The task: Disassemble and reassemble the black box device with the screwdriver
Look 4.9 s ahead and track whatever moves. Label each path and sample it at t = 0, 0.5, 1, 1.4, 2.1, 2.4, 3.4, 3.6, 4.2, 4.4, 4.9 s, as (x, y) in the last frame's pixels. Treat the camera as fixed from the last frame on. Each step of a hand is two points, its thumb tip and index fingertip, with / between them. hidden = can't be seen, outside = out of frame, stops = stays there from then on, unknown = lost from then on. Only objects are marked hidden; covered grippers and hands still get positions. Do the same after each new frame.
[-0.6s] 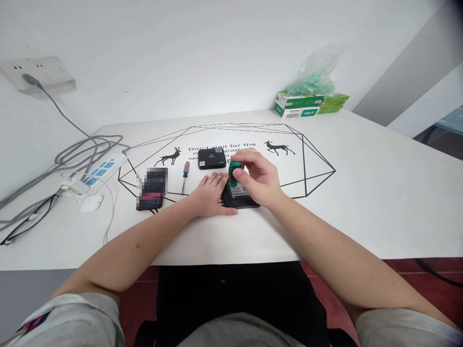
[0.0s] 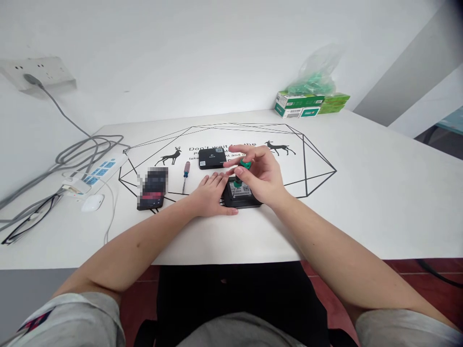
green and black screwdriver: (239, 177) (233, 178) (234, 177) (236, 177) (234, 178) (238, 177) (234, 177) (234, 177) (243, 162) stops
left hand: (240, 213)/(231, 173) (239, 213)/(231, 175) (240, 213)/(232, 176) (240, 213)/(231, 174) (239, 213)/(231, 175) (239, 213)/(231, 174) (239, 213)/(232, 176) (239, 213)/(232, 178) (242, 224)/(236, 181) (240, 226)/(236, 181) unknown
right hand: (234, 171)/(242, 164) (238, 169)/(229, 162) (241, 166)/(234, 162) (233, 174)/(240, 164) (242, 168)/(229, 161) (233, 174)/(240, 164) (233, 175)/(234, 166) (229, 179)/(233, 166) (239, 158)/(249, 144) (235, 162)/(244, 147) (241, 158)/(246, 151)

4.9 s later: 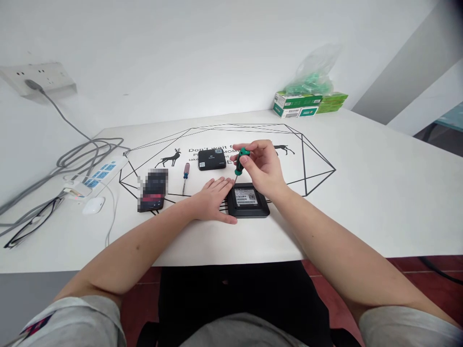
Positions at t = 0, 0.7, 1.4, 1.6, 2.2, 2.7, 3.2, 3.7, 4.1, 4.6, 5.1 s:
right hand: (240, 159)/(245, 151) (238, 161)/(233, 147) (237, 162)/(238, 152) (241, 160)/(234, 151) (241, 156)/(235, 150) (236, 163)/(238, 153) (240, 161)/(231, 150) (234, 165)/(244, 155) (239, 164)/(233, 154) (233, 166)/(232, 151) (232, 168)/(239, 154)

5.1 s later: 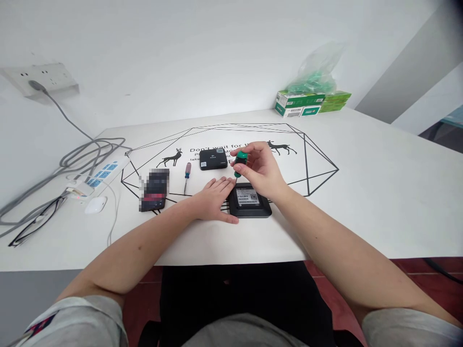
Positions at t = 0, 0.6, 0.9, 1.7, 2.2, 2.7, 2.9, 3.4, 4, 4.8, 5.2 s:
green and black screwdriver: (239, 167) (277, 180) (268, 200) (268, 200) (268, 200) (268, 200) (268, 200) (268, 200) (268, 200) (265, 179) (247, 155)
black box device: (249, 200) (250, 201) (247, 196) (234, 165) (239, 170) (239, 158) stops
black box device: (213, 159) (213, 159) (213, 159) (213, 159) (213, 159) (213, 159) (212, 158) (210, 158) (209, 159) (232, 193) (233, 196)
left hand: (241, 224)/(235, 180) (248, 224)/(247, 183) (246, 219)/(249, 183) (238, 198)/(230, 165) (225, 188)/(218, 171) (221, 182)/(212, 163) (221, 182)/(212, 164) (212, 174)/(204, 155) (208, 166)/(191, 147) (230, 214)/(235, 178) (231, 213)/(237, 180)
right hand: (234, 168)/(241, 154) (265, 167)/(266, 163) (258, 165)/(260, 161) (235, 188)/(232, 149) (239, 185)/(233, 163) (236, 169)/(236, 155) (235, 166)/(235, 153) (211, 169)/(211, 149) (202, 159)/(204, 139) (256, 174)/(261, 169) (241, 150)/(245, 135)

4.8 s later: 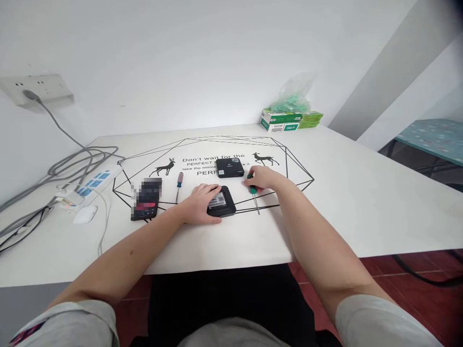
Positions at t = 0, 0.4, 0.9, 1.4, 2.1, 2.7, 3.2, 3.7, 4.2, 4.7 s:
green and black screwdriver: (252, 188) (235, 166) (229, 173) (230, 172) (230, 170) stops
right hand: (244, 183)/(249, 179) (229, 162)/(233, 149) (219, 168)/(224, 159) (221, 165)/(222, 158) (231, 163)/(225, 152) (227, 165)/(225, 154) (228, 165)/(224, 156) (226, 166)/(224, 154) (222, 169)/(223, 154) (220, 172)/(223, 153)

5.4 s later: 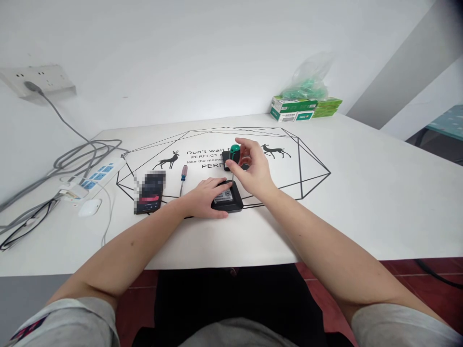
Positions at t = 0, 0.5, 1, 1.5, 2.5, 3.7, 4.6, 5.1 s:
green and black screwdriver: (234, 161) (239, 156) (242, 154) (243, 154) (228, 168) stops
black box device: (227, 197) (226, 197) (223, 197) (222, 197) (240, 202) stops
left hand: (227, 215)/(233, 185) (229, 202)/(231, 185) (201, 175)/(204, 176) (214, 221)/(215, 183) (234, 229)/(230, 180) stops
right hand: (228, 162)/(232, 141) (232, 155)/(243, 138) (239, 151)/(252, 134) (239, 152)/(247, 134) (222, 166)/(222, 152) (236, 161)/(225, 149) (222, 167)/(223, 152) (224, 167)/(224, 152)

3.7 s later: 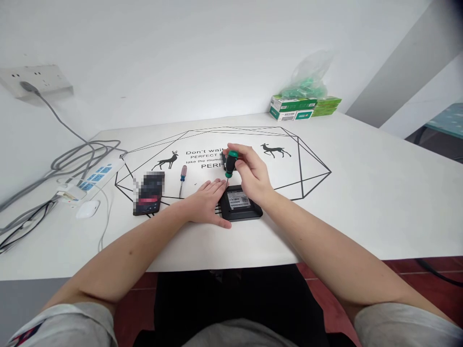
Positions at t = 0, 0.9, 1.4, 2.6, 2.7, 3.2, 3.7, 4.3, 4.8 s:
green and black screwdriver: (230, 167) (229, 168) (229, 167) (228, 168) (228, 167) (227, 166) (232, 163) (239, 158) (240, 157)
left hand: (234, 230)/(230, 181) (234, 229)/(231, 180) (234, 230)/(230, 181) (233, 229)/(230, 182) (234, 229)/(231, 182) (234, 229)/(230, 182) (233, 211)/(230, 183) (208, 182)/(207, 187) (221, 196)/(222, 180)
right hand: (236, 160)/(224, 148) (222, 167)/(223, 152) (224, 166)/(224, 151) (222, 168)/(222, 150) (224, 167)/(222, 149) (223, 167)/(222, 150) (229, 163)/(229, 146) (235, 156)/(242, 138) (236, 158)/(241, 141)

